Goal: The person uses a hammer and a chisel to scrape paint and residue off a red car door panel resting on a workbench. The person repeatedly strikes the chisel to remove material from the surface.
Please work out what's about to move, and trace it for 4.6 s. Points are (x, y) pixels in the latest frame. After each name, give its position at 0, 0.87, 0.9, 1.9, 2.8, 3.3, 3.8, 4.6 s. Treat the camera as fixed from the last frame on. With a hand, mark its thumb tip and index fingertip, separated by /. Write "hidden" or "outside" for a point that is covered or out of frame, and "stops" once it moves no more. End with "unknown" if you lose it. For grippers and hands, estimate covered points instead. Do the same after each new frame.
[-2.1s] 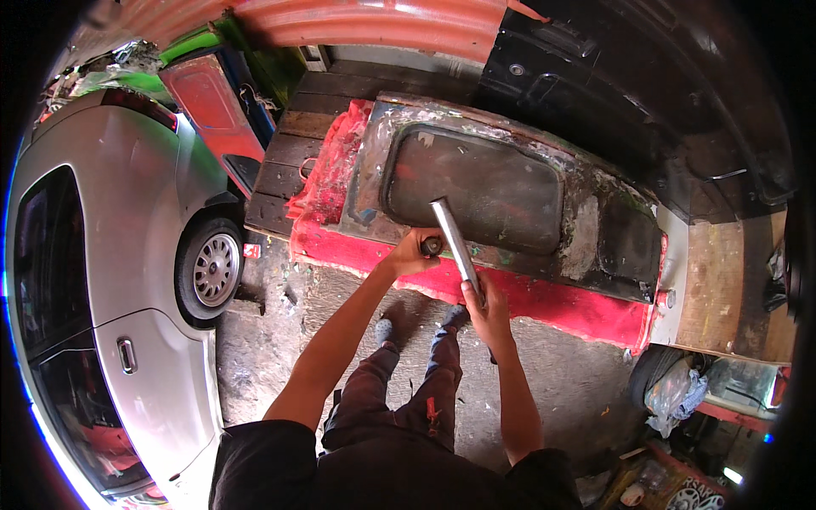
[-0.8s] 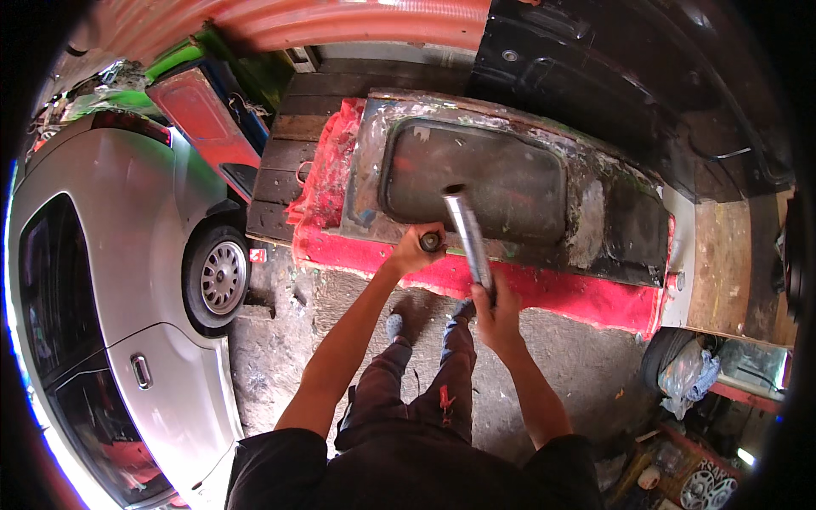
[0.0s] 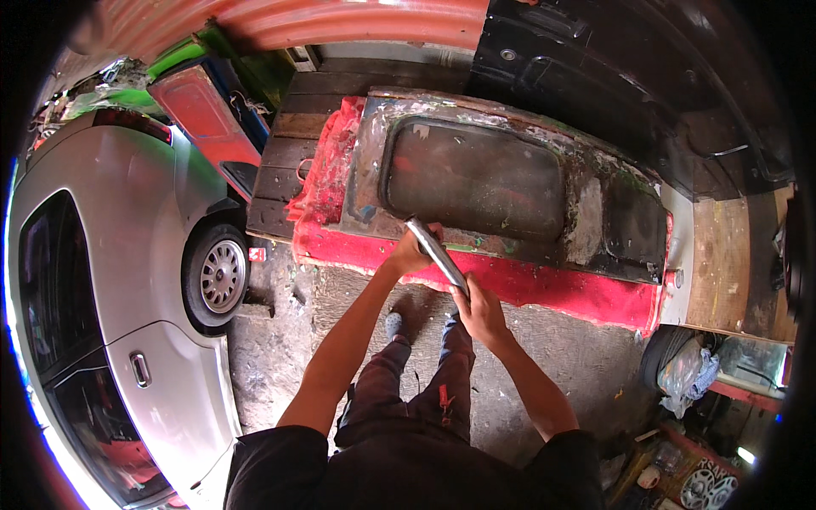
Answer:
silver metal pipe: (453, 274) (482, 289) (477, 296) (495, 289) (492, 286) (462, 284) (462, 262) (456, 259)
chisel with dark and amber handle: (427, 245) (432, 258) (434, 258) (438, 256) (425, 257) (420, 272) (420, 264) (414, 272)
left hand: (441, 255)/(438, 246) (444, 263)/(437, 257) (444, 263)/(437, 256) (450, 251)/(444, 247) (434, 266)/(432, 248) (432, 282)/(432, 269) (427, 283)/(427, 267) (425, 286)/(422, 279)
right hand: (453, 291)/(463, 278) (468, 302)/(477, 297) (466, 305)/(474, 299) (490, 304)/(489, 306) (487, 299)/(489, 301) (462, 295)/(466, 294) (468, 273)/(475, 268) (467, 258)/(471, 249)

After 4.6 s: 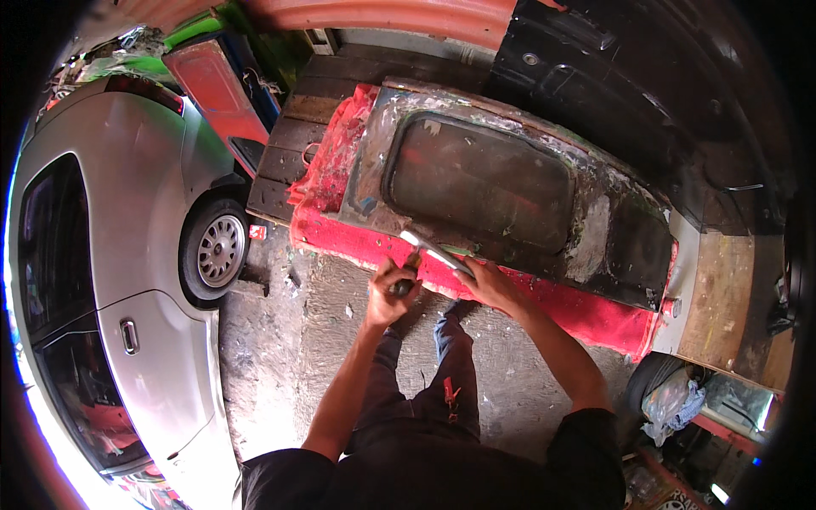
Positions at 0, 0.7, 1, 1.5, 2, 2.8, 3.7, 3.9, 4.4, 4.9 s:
silver metal pipe: (453, 261) (477, 258) (478, 268) (475, 279) (483, 266) (494, 270) (503, 224) (514, 175) (521, 162) (509, 189)
chisel with dark and amber handle: (408, 270) (398, 271) (399, 267) (403, 233) (424, 203) (416, 227) (448, 215) (451, 214) (449, 211) (447, 207)
left hand: (418, 286)/(415, 278) (400, 289)/(398, 282) (400, 279)/(399, 268) (420, 243)/(414, 225) (437, 205)/(428, 196) (436, 234)/(428, 222) (464, 224)/(455, 220) (462, 223)/(455, 219) (462, 220)/(458, 211) (458, 220)/(453, 210)
right hand: (463, 261)/(469, 253) (474, 264)/(476, 265) (474, 273)/(476, 276) (472, 284)/(472, 292) (478, 275)/(474, 276) (490, 281)/(484, 288) (503, 230)/(504, 239) (516, 192)/(515, 200) (520, 177)/(513, 185) (509, 198)/(512, 202)

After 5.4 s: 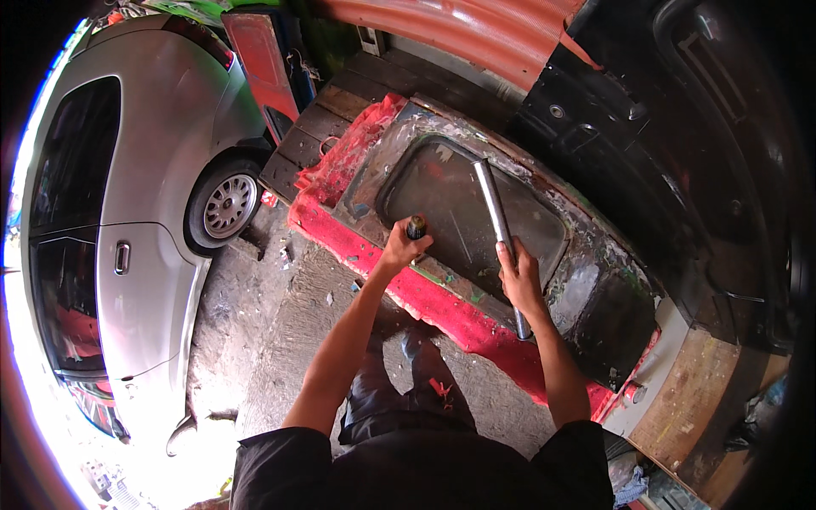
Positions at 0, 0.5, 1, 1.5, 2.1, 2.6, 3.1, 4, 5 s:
silver metal pipe: (504, 240) (479, 243) (469, 233) (475, 220) (464, 234) (390, 182) (372, 176) (360, 180) (397, 182)
chisel with dark and amber handle: (417, 231) (419, 227) (421, 249) (402, 231) (387, 241) (387, 241) (386, 245) (380, 248) (389, 235)
left hand: (431, 240)/(422, 238) (433, 234)/(427, 232) (434, 255)/(428, 249) (419, 232)/(414, 232) (400, 236)/(397, 234) (401, 235)/(396, 235) (400, 239)/(396, 244) (394, 241)/(390, 245) (401, 230)/(397, 232)
right hand: (499, 247)/(502, 257) (475, 247)/(481, 251) (471, 233)/(486, 233) (470, 221)/(478, 230) (458, 236)/(466, 242) (404, 188)/(386, 170) (384, 184)/(368, 174) (373, 182)/(353, 171) (409, 190)/(400, 175)

